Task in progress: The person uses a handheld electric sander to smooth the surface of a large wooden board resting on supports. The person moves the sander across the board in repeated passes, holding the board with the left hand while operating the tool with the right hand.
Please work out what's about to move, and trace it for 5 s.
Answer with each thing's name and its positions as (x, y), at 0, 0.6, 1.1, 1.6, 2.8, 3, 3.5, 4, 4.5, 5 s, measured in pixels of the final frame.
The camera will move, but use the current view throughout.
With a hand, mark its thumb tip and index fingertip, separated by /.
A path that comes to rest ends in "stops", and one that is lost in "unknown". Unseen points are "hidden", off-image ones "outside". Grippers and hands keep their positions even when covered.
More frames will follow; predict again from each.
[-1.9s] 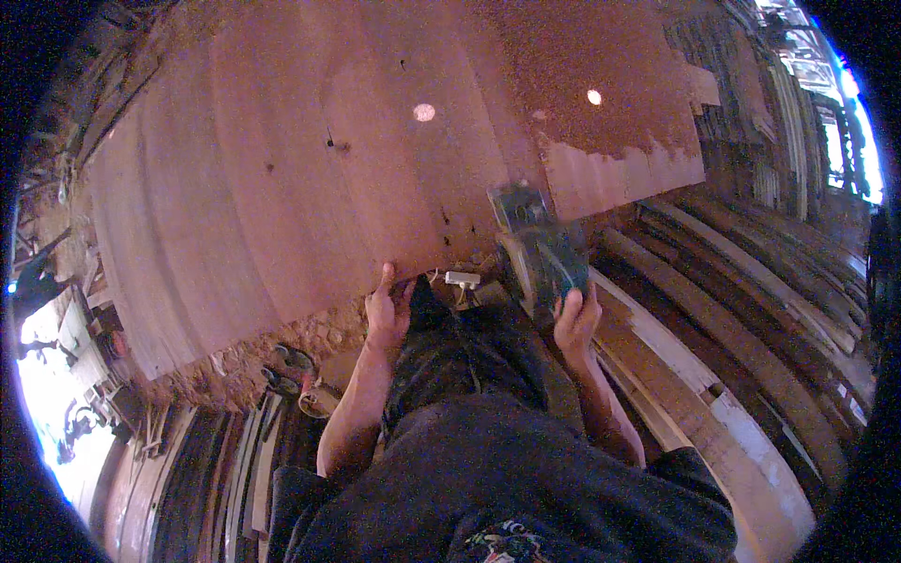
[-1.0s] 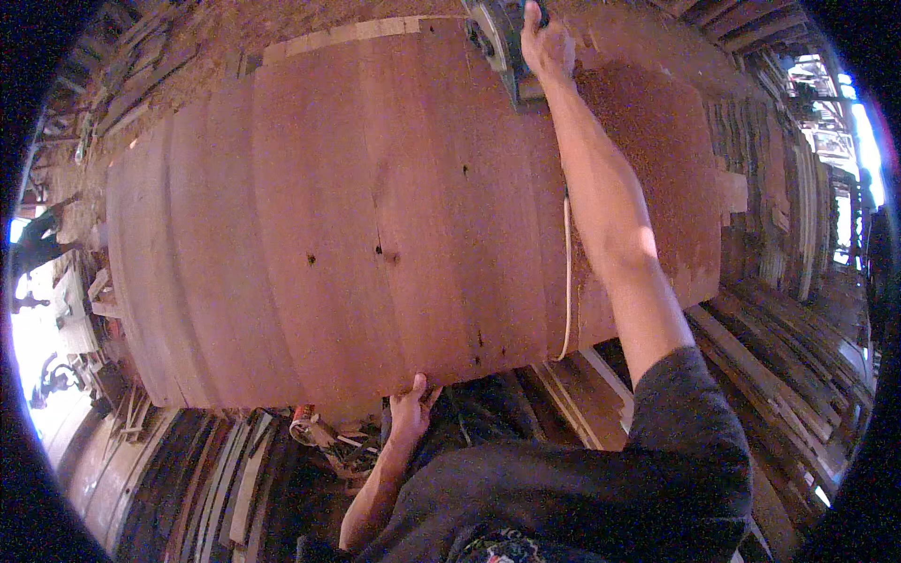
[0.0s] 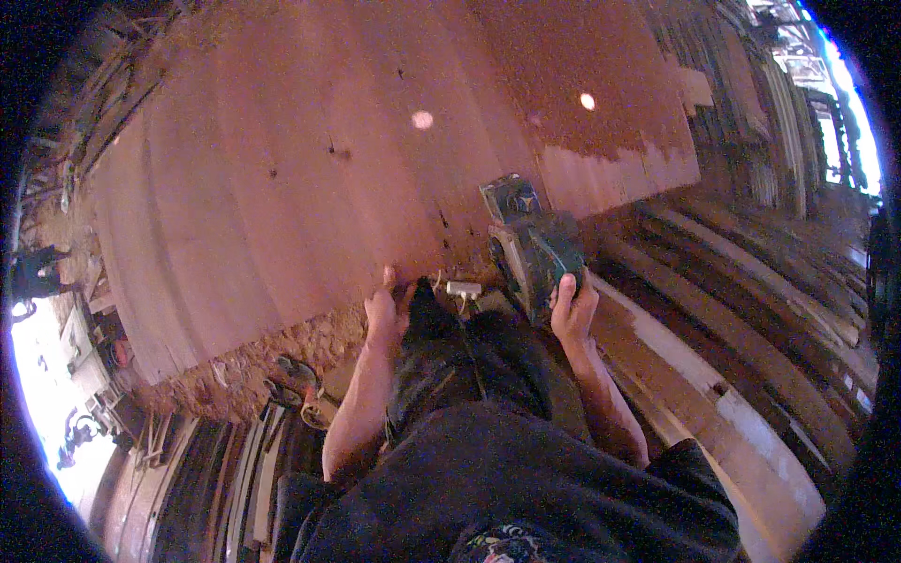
teal and gray electric sander: (535, 253) outside (468, 59) (540, 286) (423, 16) outside (444, 30) (560, 268) (568, 198) (485, 2)
left hand: (391, 268)/(390, 265) (401, 285)/(394, 286) (395, 277)/(395, 276) (366, 273)/(371, 269) (365, 289)/(358, 292) (364, 295)/(356, 305) (363, 291)/(356, 293) (344, 276)/(359, 274) (390, 270)/(391, 269) (405, 290)/(399, 284)
right hand: (560, 274)/(559, 271) outside (489, 27)/(485, 48) (578, 310)/(565, 309) outside/(455, 0) outside (456, 6)/(473, 5) (589, 296)/(594, 285) (603, 212)/(597, 213) outside

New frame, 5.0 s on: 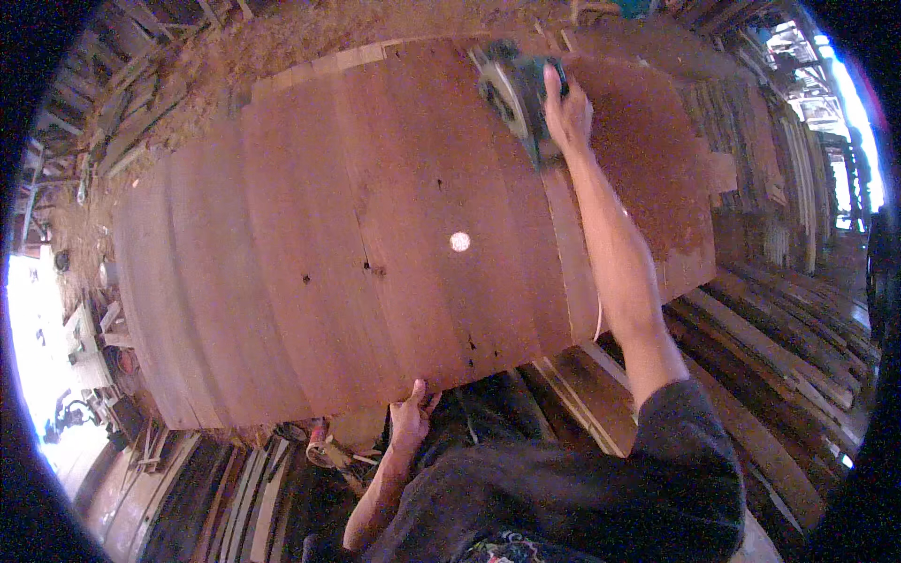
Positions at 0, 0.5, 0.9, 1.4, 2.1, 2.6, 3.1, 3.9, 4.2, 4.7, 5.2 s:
teal and gray electric sander: (521, 96) (531, 122) (583, 346) (564, 237) (528, 125) (581, 351) (536, 115) (587, 369) (585, 321) (529, 84) (595, 205)
left hand: (421, 383)/(415, 375) (422, 387)/(416, 378) (415, 365)/(413, 360) (410, 368)/(409, 370) (424, 372)/(419, 368) (455, 356)/(457, 350) (462, 369)/(448, 361) (448, 355)/(461, 354) (454, 355)/(456, 350) (461, 371)/(449, 363) (456, 358)/(457, 353)
right hand: (545, 70)/(557, 72) (557, 100)/(560, 96) (606, 368)/(608, 356) (593, 247)/(593, 238) (552, 105)/(559, 104) (601, 388)/(602, 373) (559, 93)/(562, 101) (607, 404)/(608, 390) (603, 349)/(606, 339) (548, 55)/(559, 67) (619, 202)/(626, 192)

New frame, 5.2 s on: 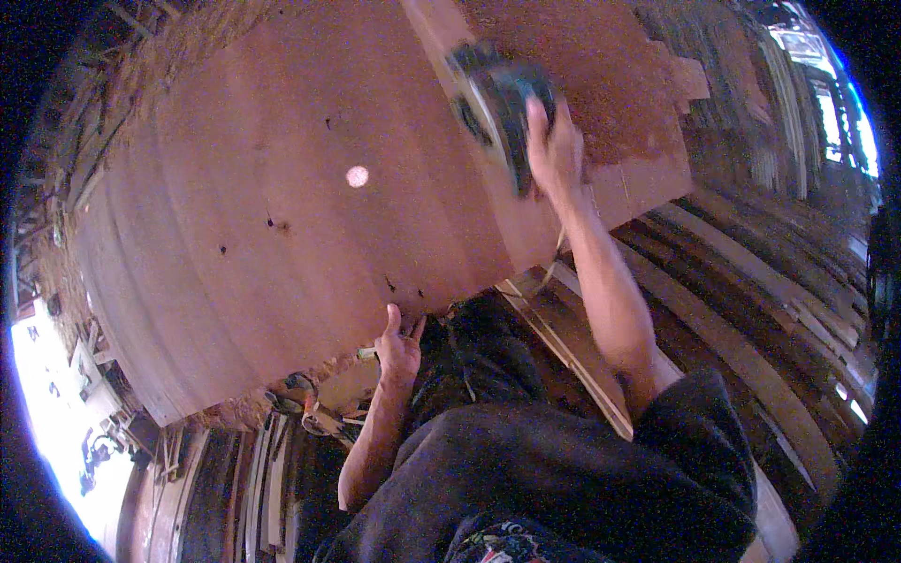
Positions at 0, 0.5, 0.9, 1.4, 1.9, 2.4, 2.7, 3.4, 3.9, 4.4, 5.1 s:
teal and gray electric sander: (504, 113) (557, 225) outside (516, 116) (565, 246) (460, 9) outside (563, 259) (466, 19) (466, 31) (549, 212)
left hand: (391, 307)/(395, 302) (388, 308)/(385, 299) (387, 318)/(391, 313) (385, 308)/(389, 299) (376, 293)/(384, 288) (388, 319)/(389, 315) (397, 325)/(394, 319) (379, 304)/(386, 298) (387, 317)/(390, 312) (387, 316)/(384, 310) (385, 301)/(386, 298)
right hand: (529, 102)/(544, 93) (590, 253)/(597, 242) outside (551, 112)/(553, 105) (596, 271)/(595, 262) outside outside (593, 293)/(596, 284) outside/(501, 5) (486, 2)/(497, 12) (581, 232)/(580, 224)

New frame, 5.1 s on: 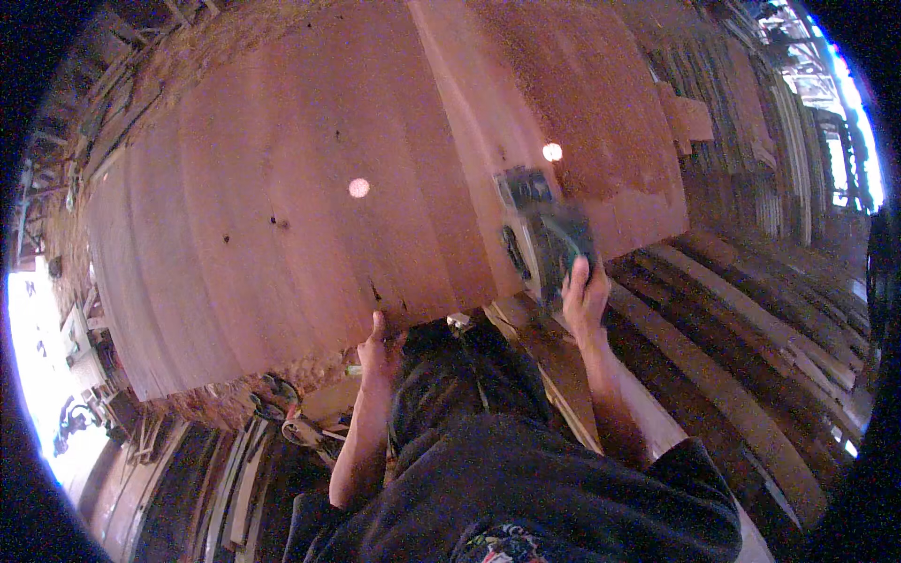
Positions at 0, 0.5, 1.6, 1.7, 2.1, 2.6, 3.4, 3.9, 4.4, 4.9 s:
teal and gray electric sander: (545, 239) (457, 10) (498, 148) (485, 112) (444, 17) (523, 296) (431, 40) (460, 54) (565, 283) (502, 63)
left hand: (378, 313)/(381, 312) (381, 323)/(372, 320) (389, 321)/(380, 313) (388, 321)/(381, 316) (387, 330)/(384, 326) (380, 310)/(383, 308) (382, 326)/(383, 324) (381, 325)/(381, 322) (371, 309)/(382, 312) (384, 337)/(382, 335)
right hand: (575, 260)/(576, 253) outside (529, 139)/(531, 144) (511, 87)/(520, 97) outside (547, 317)/(546, 309) (443, 10)/(464, 22) (478, 15)/(494, 14) (595, 317)/(600, 310) (523, 44)/(533, 53)

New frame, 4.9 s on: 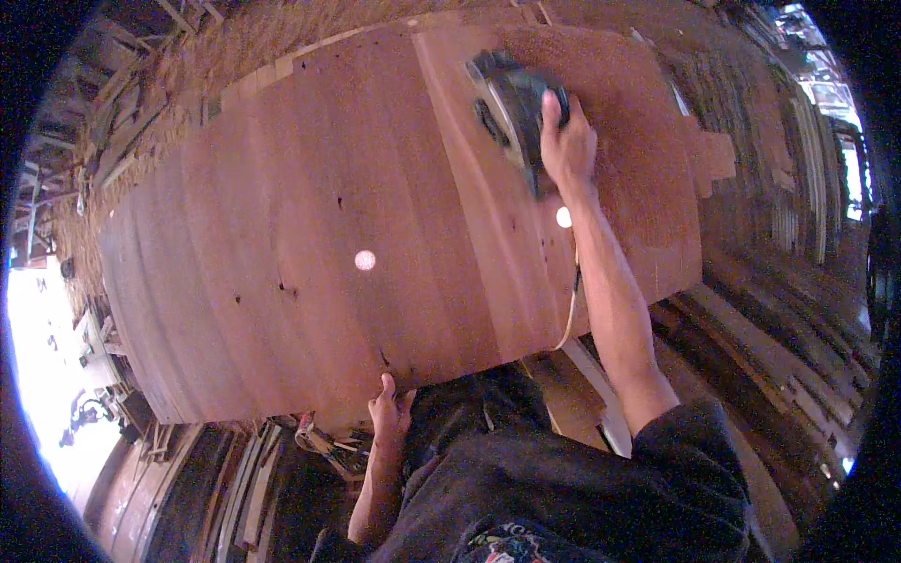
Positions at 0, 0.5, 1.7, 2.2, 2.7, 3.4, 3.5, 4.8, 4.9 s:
teal and gray electric sander: (518, 113) (498, 73) (553, 124) (545, 111) (606, 345) (552, 46) (527, 51) (571, 134) (556, 93)
left hand: (390, 378)/(389, 374) (415, 368)/(391, 364) (462, 198)/(428, 161) (462, 191)/(427, 153) unknown
right hand: (543, 96)/(554, 99) (530, 49)/(544, 54) (581, 115)/(586, 119) (565, 78)/(573, 71) (631, 382)/(629, 366) (569, 24)/(583, 31) (556, 19)/(573, 21) (602, 127)/(603, 133) (582, 67)/(589, 80)

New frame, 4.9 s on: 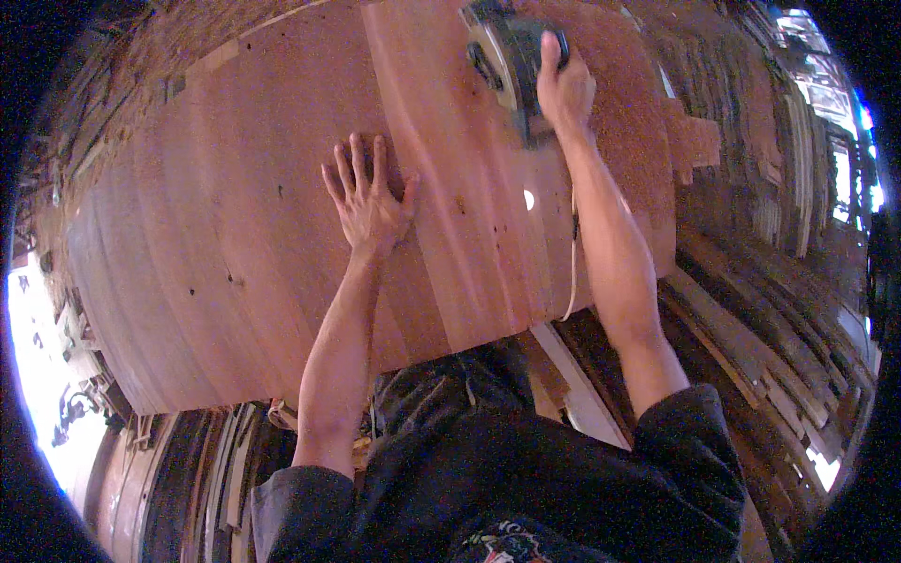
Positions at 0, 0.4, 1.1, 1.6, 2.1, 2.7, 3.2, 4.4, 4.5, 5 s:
teal and gray electric sander: (514, 65) (510, 59) (565, 323) (544, 132) (496, 13) (597, 317) (588, 227) (594, 311) (593, 294) (549, 46)
right hand: (543, 38)/(554, 52) (529, 1)/(542, 4) (590, 361)/(586, 347) (573, 131)/(571, 137) outside (620, 349)/(626, 338) (622, 248)/(624, 242) (621, 349)/(616, 331) (620, 330)/(616, 315) (578, 28)/(584, 39)

